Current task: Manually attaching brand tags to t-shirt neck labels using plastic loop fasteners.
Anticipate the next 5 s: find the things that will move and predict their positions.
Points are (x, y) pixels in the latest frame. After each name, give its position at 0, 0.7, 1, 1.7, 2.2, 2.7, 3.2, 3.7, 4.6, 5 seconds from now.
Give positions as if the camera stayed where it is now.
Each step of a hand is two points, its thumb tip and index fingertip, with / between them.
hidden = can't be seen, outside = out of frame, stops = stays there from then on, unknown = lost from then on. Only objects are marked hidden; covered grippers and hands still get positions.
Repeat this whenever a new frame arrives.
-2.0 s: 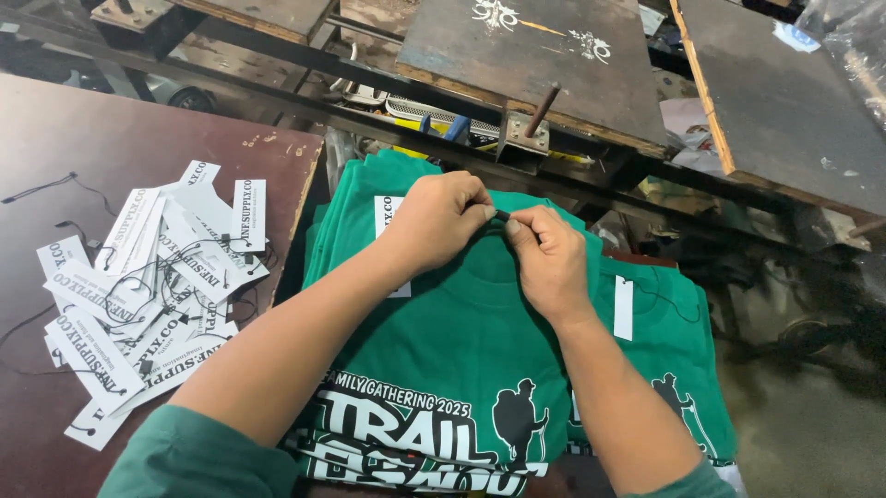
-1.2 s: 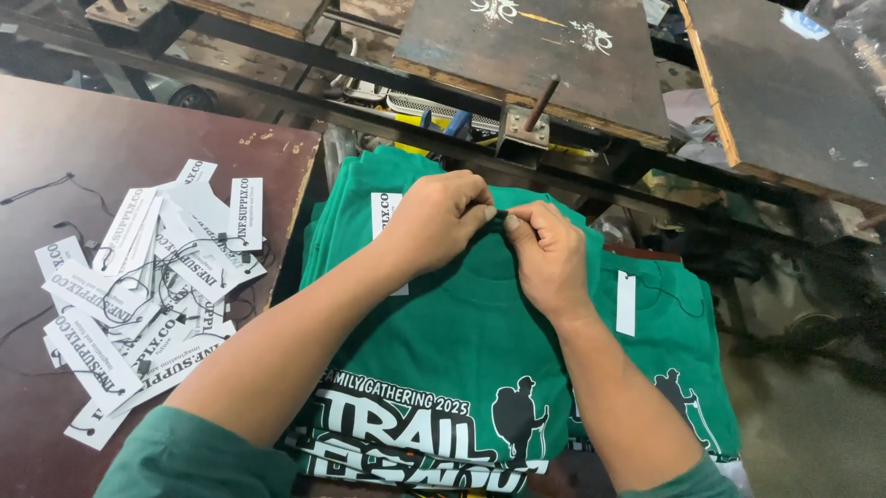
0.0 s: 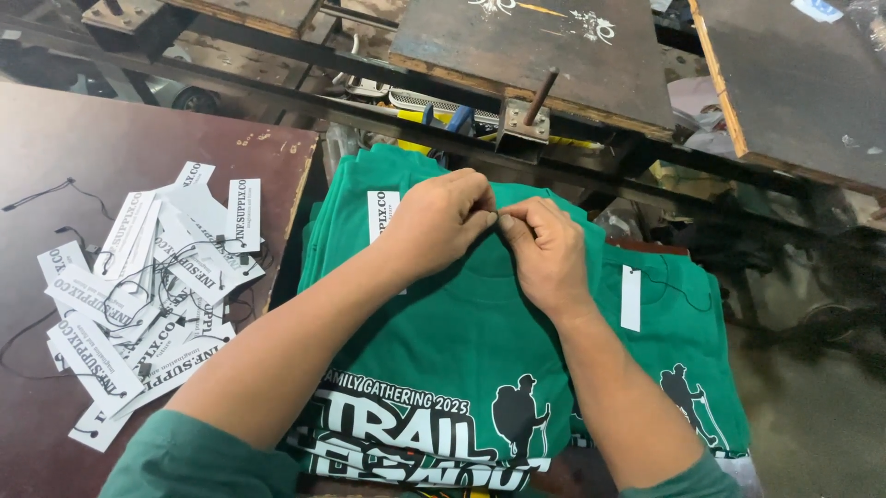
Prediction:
left hand: (489, 215)/(481, 212) (482, 190)/(484, 193) (484, 203)/(481, 204) (487, 207)/(481, 207) (484, 207)/(481, 208) (492, 213)/(486, 216) (487, 209)/(477, 215) (490, 214)/(478, 219) (491, 212)/(484, 216) (484, 193)/(484, 192)
right hand: (501, 214)/(497, 219) (505, 214)/(503, 218) (504, 213)/(504, 218) (507, 211)/(502, 219) (507, 211)/(504, 218) (504, 211)/(499, 218) (508, 213)/(502, 201) (505, 219)/(505, 220) (508, 217)/(506, 231) (589, 215)/(591, 222)

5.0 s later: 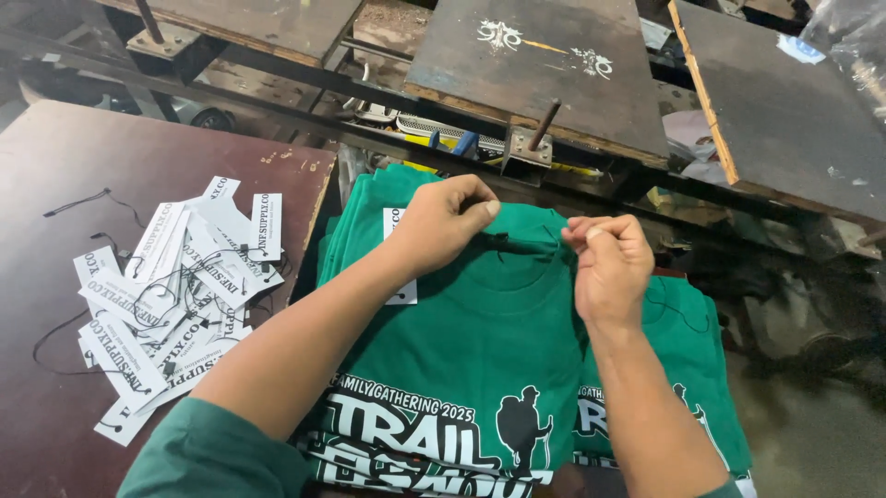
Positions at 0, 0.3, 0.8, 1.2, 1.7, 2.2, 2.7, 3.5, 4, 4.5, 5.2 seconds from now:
green printed t-shirt: (457, 336) (457, 336) (457, 336) (454, 335) (455, 334) (458, 328) (461, 332) (482, 345) (479, 333) (477, 332) (521, 320)
white brand tag with black loop: (400, 256) (394, 253) (397, 262) (425, 251) (428, 246) (445, 236) (445, 240) (461, 250) (461, 250) (458, 252) (476, 239)
left hand: (491, 210)/(491, 209) (491, 216)/(490, 213) (479, 172)/(492, 167) (483, 219)/(481, 211) (480, 213)/(471, 203) (456, 182)/(453, 188) (533, 261)/(531, 224) (562, 386)/(553, 354) (523, 463)/(551, 437) (509, 420)/(529, 394) (435, 432)/(476, 384)
right hand: (589, 233)/(590, 239) (556, 247)/(558, 238) (536, 237)/(532, 245) (615, 270)/(606, 274) (609, 288)/(605, 300) (619, 279)/(615, 284) (612, 284)/(603, 284) (619, 320)/(617, 311) (607, 374)/(597, 365) (639, 377)/(605, 348) (616, 264)/(636, 213)

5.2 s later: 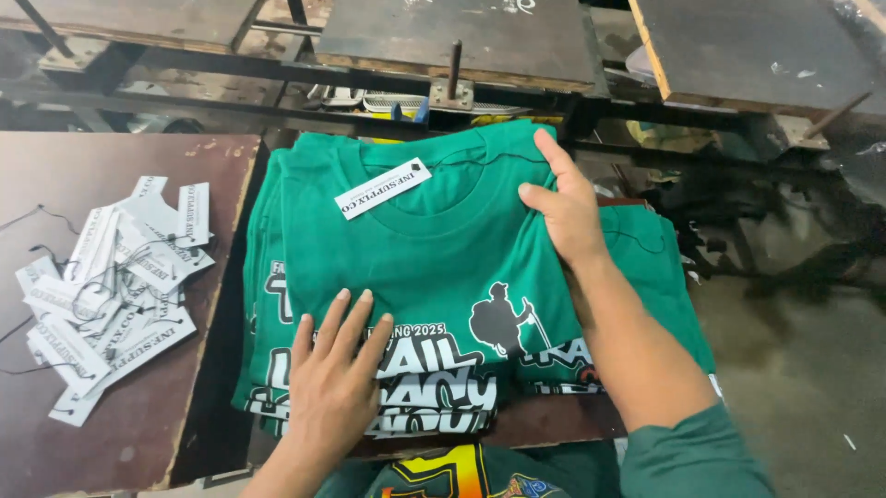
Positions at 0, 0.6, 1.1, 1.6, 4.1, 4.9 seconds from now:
green printed t-shirt: (426, 256) (610, 270) (605, 287) (592, 281) stops
white brand tag with black loop: (382, 188) (574, 222) (569, 242) stops
white brand tag with black loop: (194, 214) (194, 214) (194, 214) (194, 214) (194, 214) (216, 223)
left hand: (365, 373)/(391, 322) (577, 344)/(593, 317) (578, 356)/(596, 328) (634, 392)/(631, 337) (421, 375)/(454, 330) (121, 206)/(117, 193)
right hand: (524, 191)/(539, 136) (667, 231)/(684, 189) (661, 255)/(670, 220) (649, 201)/(658, 179) (181, 146)/(179, 134) (231, 210)/(189, 207)

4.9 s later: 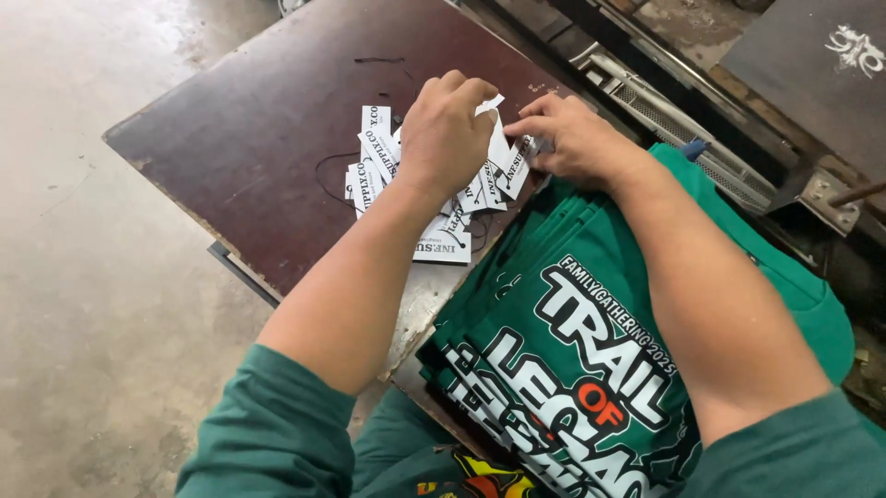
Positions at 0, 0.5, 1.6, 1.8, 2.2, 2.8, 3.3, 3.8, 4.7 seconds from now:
white brand tag with black loop: (518, 165) (530, 145) (529, 47) (551, 30) (570, 62) (587, 72) (718, 190) (689, 209) (663, 193)
green printed t-shirt: (644, 325) (644, 325) (644, 325) (644, 325) (644, 325) (644, 325) (644, 325) (644, 325) (624, 334)
left hand: (488, 110)/(492, 95) (522, 132)/(494, 156) (480, 87)/(480, 91) (494, 74)/(490, 81) (514, 88)/(519, 84) (530, 104)/(539, 103) (672, 217)/(663, 213) (806, 283)/(839, 252) (752, 217)/(746, 224)
right hand: (535, 161)/(507, 135) (544, 149)/(533, 142) (546, 85)/(564, 110) (479, 154)/(474, 131) (502, 151)/(519, 107) (667, 198)/(659, 206) (859, 281)/(847, 288) (818, 267)/(813, 282) (748, 259)/(754, 257)

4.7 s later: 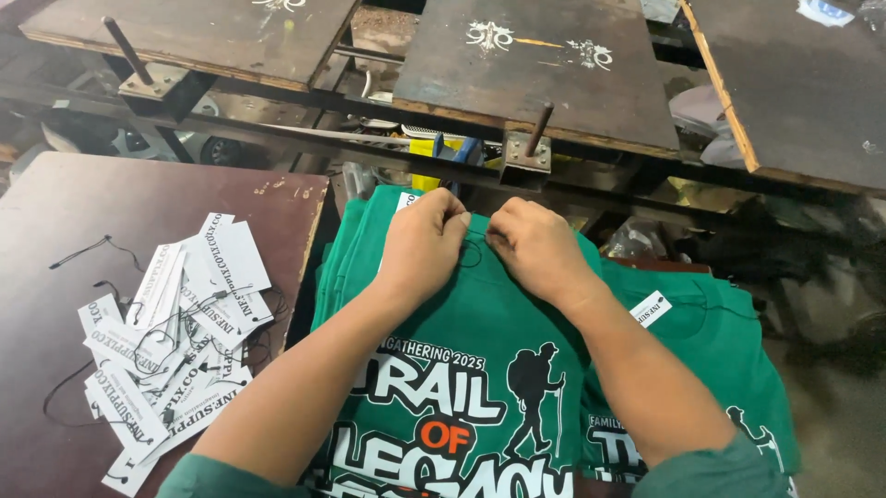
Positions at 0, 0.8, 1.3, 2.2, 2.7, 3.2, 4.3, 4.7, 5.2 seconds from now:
left hand: (462, 215)/(463, 222) (470, 228)/(469, 234) (473, 226)/(469, 230) (473, 224)/(468, 228) (479, 226)/(479, 231) (486, 222)/(483, 232) (480, 230)/(480, 233) (484, 231)/(482, 233) (486, 235)/(483, 238)
right hand: (494, 240)/(496, 236) (498, 241)/(500, 235) (503, 232)/(502, 233) stops

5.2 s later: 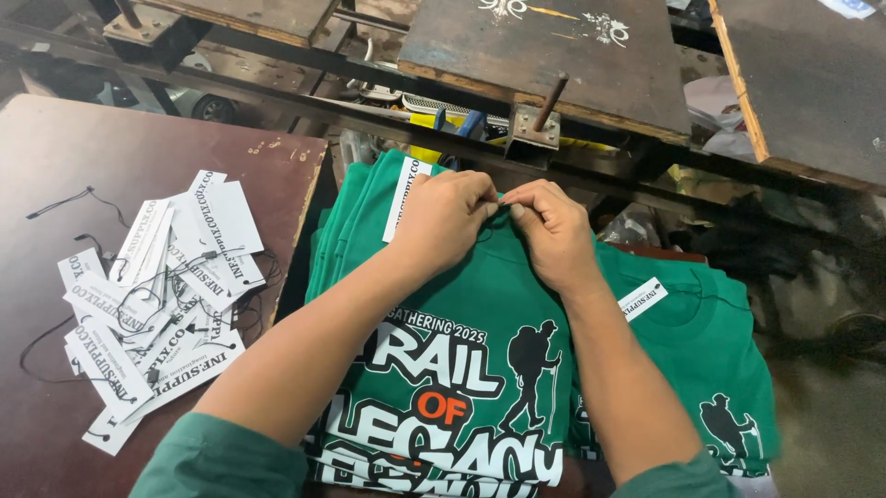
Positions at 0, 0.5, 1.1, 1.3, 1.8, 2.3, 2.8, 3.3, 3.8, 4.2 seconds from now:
left hand: (490, 206)/(486, 208) (486, 202)/(485, 206) (486, 203)/(485, 208) (486, 205)/(484, 208) (484, 202)/(483, 209) (485, 204)/(486, 209) (488, 203)/(486, 207) (489, 198)/(488, 202) (480, 196)/(483, 201) (482, 190)/(487, 196)

